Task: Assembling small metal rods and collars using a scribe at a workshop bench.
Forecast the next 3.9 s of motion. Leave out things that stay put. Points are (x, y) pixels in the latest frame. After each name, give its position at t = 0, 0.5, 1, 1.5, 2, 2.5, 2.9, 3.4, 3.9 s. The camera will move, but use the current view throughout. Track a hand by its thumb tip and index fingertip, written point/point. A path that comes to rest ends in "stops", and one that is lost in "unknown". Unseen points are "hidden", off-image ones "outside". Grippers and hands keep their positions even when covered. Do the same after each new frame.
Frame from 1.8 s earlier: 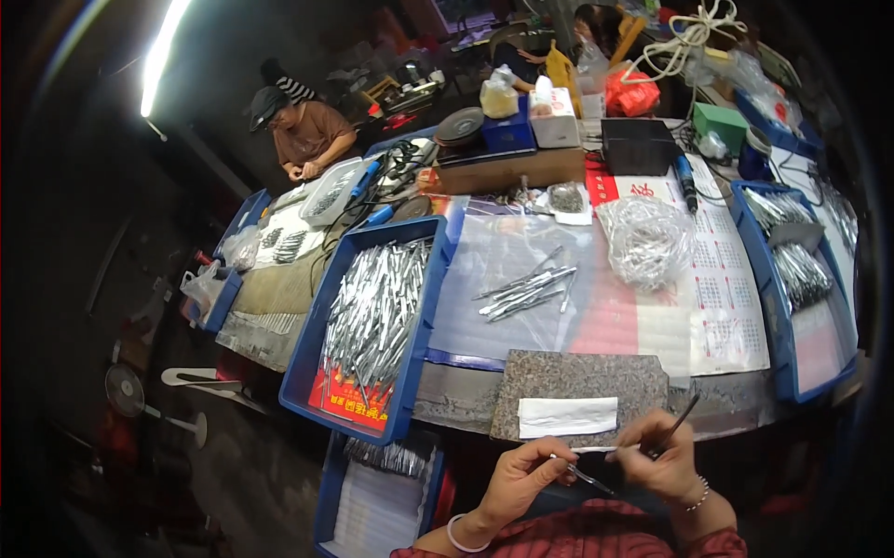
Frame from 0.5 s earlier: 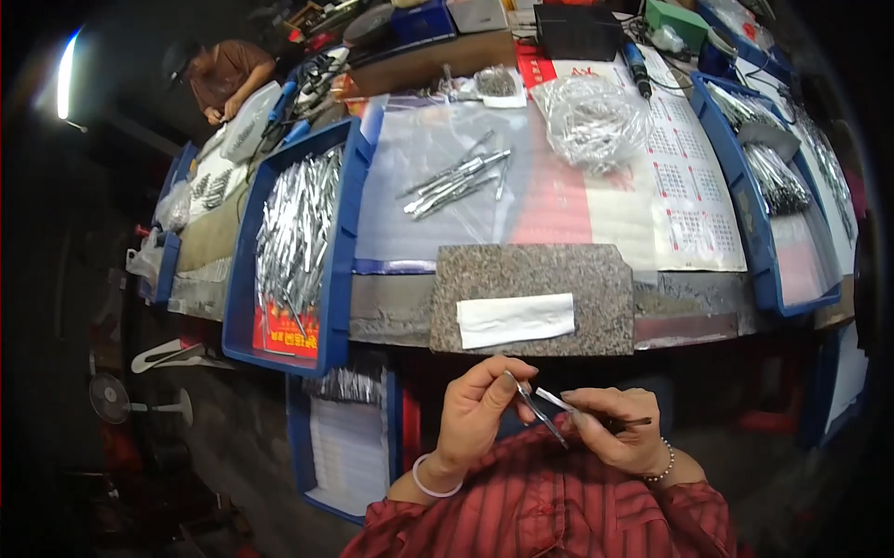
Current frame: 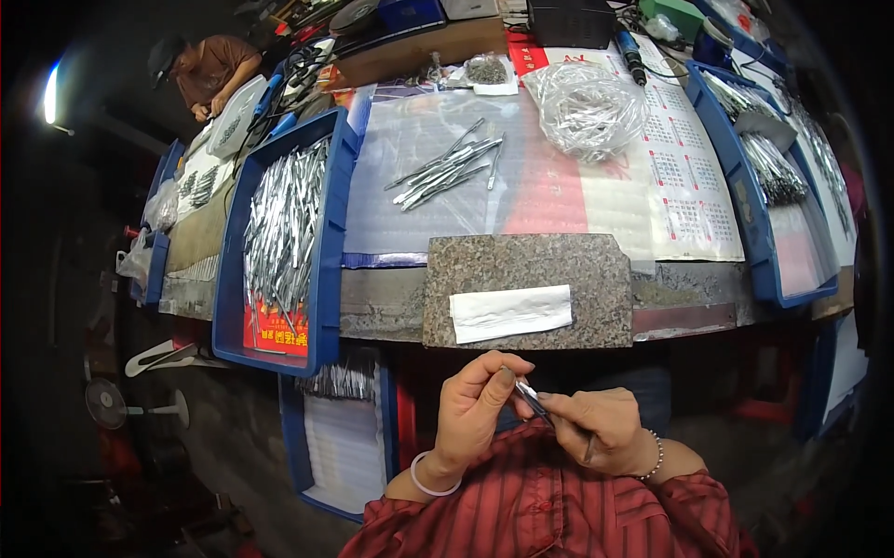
dark metal scribe: (591, 444) (574, 449) (573, 441) (569, 416) (664, 339) (618, 314) (601, 323) (611, 325) (580, 365)
slim silver metal rod: (532, 402) (525, 395) (520, 387) (520, 365) (509, 326) (521, 318) (516, 327) (517, 323) (491, 328)
small shiny metal collar: (528, 391) (522, 391) (517, 383) (524, 365) (541, 319) (546, 314) (539, 325) (538, 319) (508, 326)
left hand: (507, 373)/(526, 365) (506, 372)/(521, 370) (499, 370)/(514, 366) (511, 371)/(507, 358) (491, 333)/(486, 325) (491, 331)/(491, 317) (491, 338)/(491, 322) (492, 335)/(493, 318) (469, 333)/(469, 319)
right hand: (556, 417)/(543, 398) (548, 420)/(535, 402) (543, 416)/(532, 392) (560, 382)/(536, 367) (659, 346)/(602, 303) (598, 309)/(576, 300) (556, 336)/(559, 306) (560, 321)/(560, 311) (486, 349)/(494, 320)

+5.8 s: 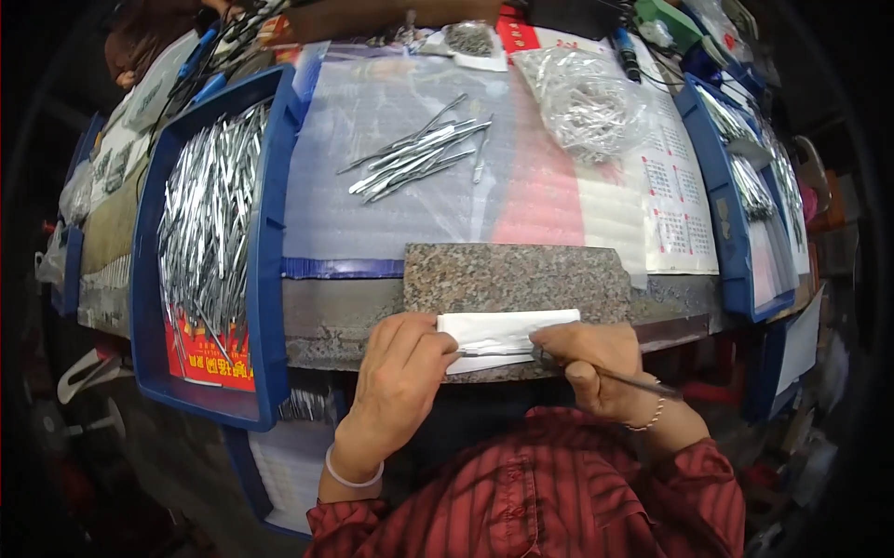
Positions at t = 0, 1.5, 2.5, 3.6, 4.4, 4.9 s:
dark metal scribe: (608, 372) (568, 381) hidden (493, 469) (547, 435) (531, 439)
slim silver metal rod: (489, 353) (382, 436) hidden hidden hidden hidden
small shiny metal collar: (520, 352) (397, 420) hidden hidden hidden hidden
left hand: (451, 359)/(452, 351) (363, 455)/(368, 449) outside unknown
right hand: (558, 363)/(555, 352) (524, 411)/(515, 411) (510, 456)/(501, 452) (512, 469)/(506, 455) (553, 444)/(545, 431) (538, 451)/(530, 437)

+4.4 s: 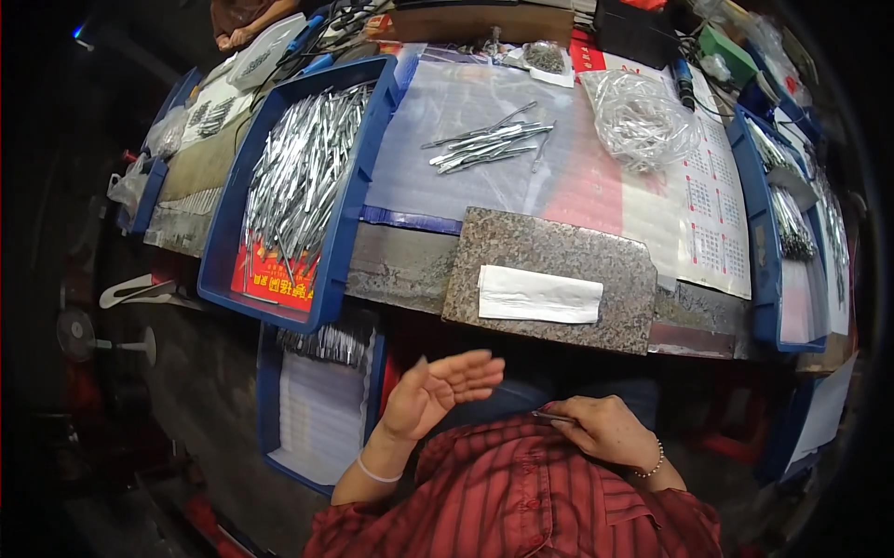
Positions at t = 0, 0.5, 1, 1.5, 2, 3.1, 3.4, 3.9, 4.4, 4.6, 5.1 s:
dark metal scribe: (556, 417) (539, 413) (562, 421) (594, 400) (687, 339) (652, 331) (705, 199) (625, 129) (709, 227) (651, 358) (629, 382)
slim silver metal rod: (539, 152) (539, 152) (540, 152) (564, 239) (583, 378) (534, 378) (513, 377) (487, 387) (528, 389) (557, 375) (551, 382)
small shiny metal collar: hidden hidden hidden hidden hidden hidden hidden hidden (657, 254) (570, 353) (549, 372)
left hand: (420, 355)/(485, 353) (499, 422)/(484, 371) (541, 180)/(528, 170) (516, 170)/(505, 170) (527, 392)/(536, 390) (525, 391)/(531, 352) (480, 384)/(500, 376) (461, 383)/(478, 380) (505, 377)/(516, 359) (535, 358)/(546, 330) (540, 370)/(556, 350)
right hand: (559, 427)/(556, 414) (543, 426)/(539, 412) (552, 436)/(547, 419) (587, 414)/(581, 396) (621, 367)/(623, 361) (584, 374)/(587, 370) (656, 223)/(654, 225) (655, 144)/(652, 143) (659, 257)/(661, 248) (601, 371)/(598, 355) (576, 397)/(570, 380)

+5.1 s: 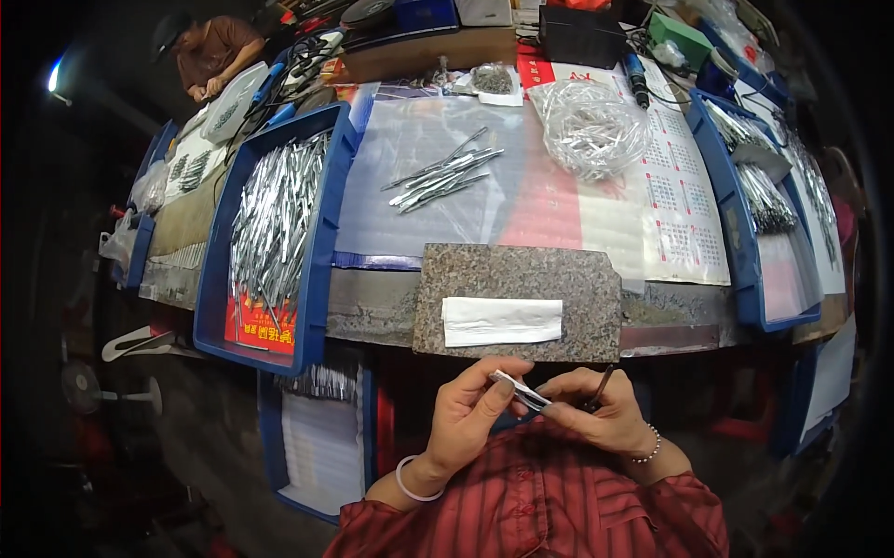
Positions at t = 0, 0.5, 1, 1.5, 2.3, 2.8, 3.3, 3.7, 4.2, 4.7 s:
dark metal scribe: (601, 388) (600, 399) (558, 448) (558, 466) (567, 405) (571, 356) (585, 322) (546, 332) (510, 328) (516, 331)
slim silver metal rod: (520, 396) (522, 403) (516, 400) (516, 405) (505, 341) (502, 334) (505, 334) (480, 335) (470, 330) (470, 333)
small shiny metal collar: (520, 386) (528, 384) (515, 395) (522, 406) (536, 339) (520, 332) (526, 331) (497, 333) hidden hidden
left hand: (506, 386)/(523, 365) (495, 381)/(517, 362) (493, 377)/(517, 361) (504, 394)/(520, 392) (481, 355)/(485, 341) (476, 347)/(487, 330) (477, 347)/(488, 328) (461, 340)/(462, 327) (455, 342)/(458, 330) (454, 338)/(454, 327)
right hand: (549, 408)/(541, 392) (552, 404)/(543, 388) (542, 419)/(532, 400) (548, 425)/(538, 412) (556, 354)/(551, 326) (539, 353)/(544, 332) (537, 336)/(540, 321) (496, 334)/(502, 324) (467, 334)/(475, 323) (472, 340)/(477, 322)

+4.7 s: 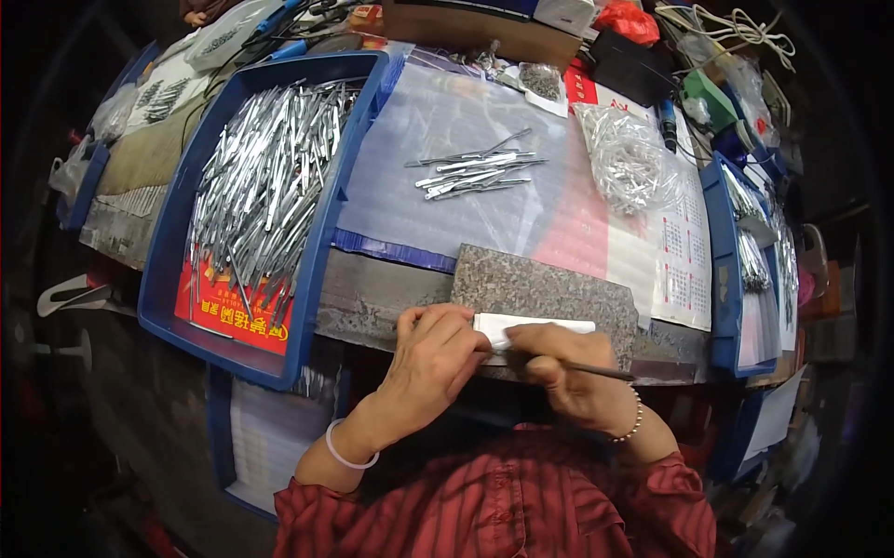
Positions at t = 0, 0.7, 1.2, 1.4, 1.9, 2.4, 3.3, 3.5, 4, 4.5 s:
dark metal scribe: (570, 365) (617, 381) (595, 382) (591, 384) (553, 394) outside hidden hidden hidden (493, 476)
slim silver metal rod: (496, 353) (508, 387) (497, 424) (494, 425) (474, 433) (263, 384) hidden hidden hidden hidden
small shiny metal collar: hidden (544, 387) (525, 418) (522, 419) (495, 429) hidden hidden hidden hidden hidden
left hand: (475, 356)/(481, 345) (459, 386)/(464, 382) (466, 429)/(467, 424) (460, 431)/(463, 424) (451, 439)/(454, 430) (271, 381)/(268, 377) (305, 411)/(309, 399) (316, 418)/(324, 408) (362, 429)/(379, 418) (460, 280)/(472, 264)
right hand: (521, 370)/(525, 349) (631, 386)/(616, 364) (548, 408)/(540, 400) (543, 411)/(535, 403) (509, 422)/(504, 415) outside outside outside outside (509, 530)/(488, 520)

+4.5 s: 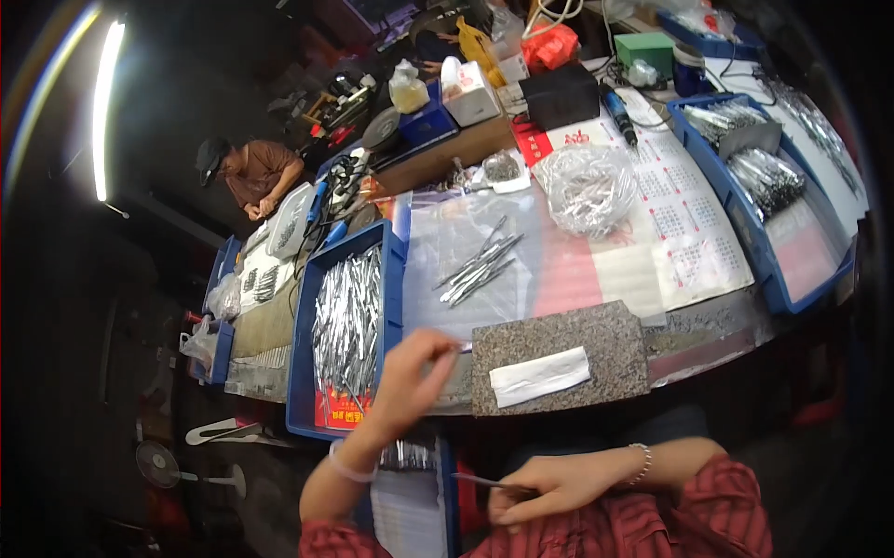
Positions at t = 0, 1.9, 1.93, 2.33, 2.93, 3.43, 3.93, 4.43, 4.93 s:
dark metal scribe: (492, 483) (630, 411) (632, 411) (701, 379) (605, 396) (559, 190) (652, 294) (615, 447) (616, 473)
slim silver metal rod: (494, 230) (599, 425) (603, 424) (597, 418) (587, 409) (555, 450) (577, 446) (570, 447) (565, 454)
small shiny metal collar: hidden hidden hidden hidden hidden hidden (572, 351) (555, 438) (556, 437)
left hand: (450, 358)/(454, 346) outside outside (729, 479)/(768, 430) (547, 411)/(563, 392) (489, 431)/(518, 430) (525, 430)/(540, 419) (514, 419)/(540, 414) (521, 427)/(551, 422)
right hand: (502, 525)/(502, 522) (601, 443)/(588, 446) (601, 442)/(588, 445) (669, 391)/(662, 389) (578, 427)/(571, 428) (589, 196)/(583, 191) (593, 342)/(590, 330) (585, 444)/(573, 434) (587, 453)/(572, 437)

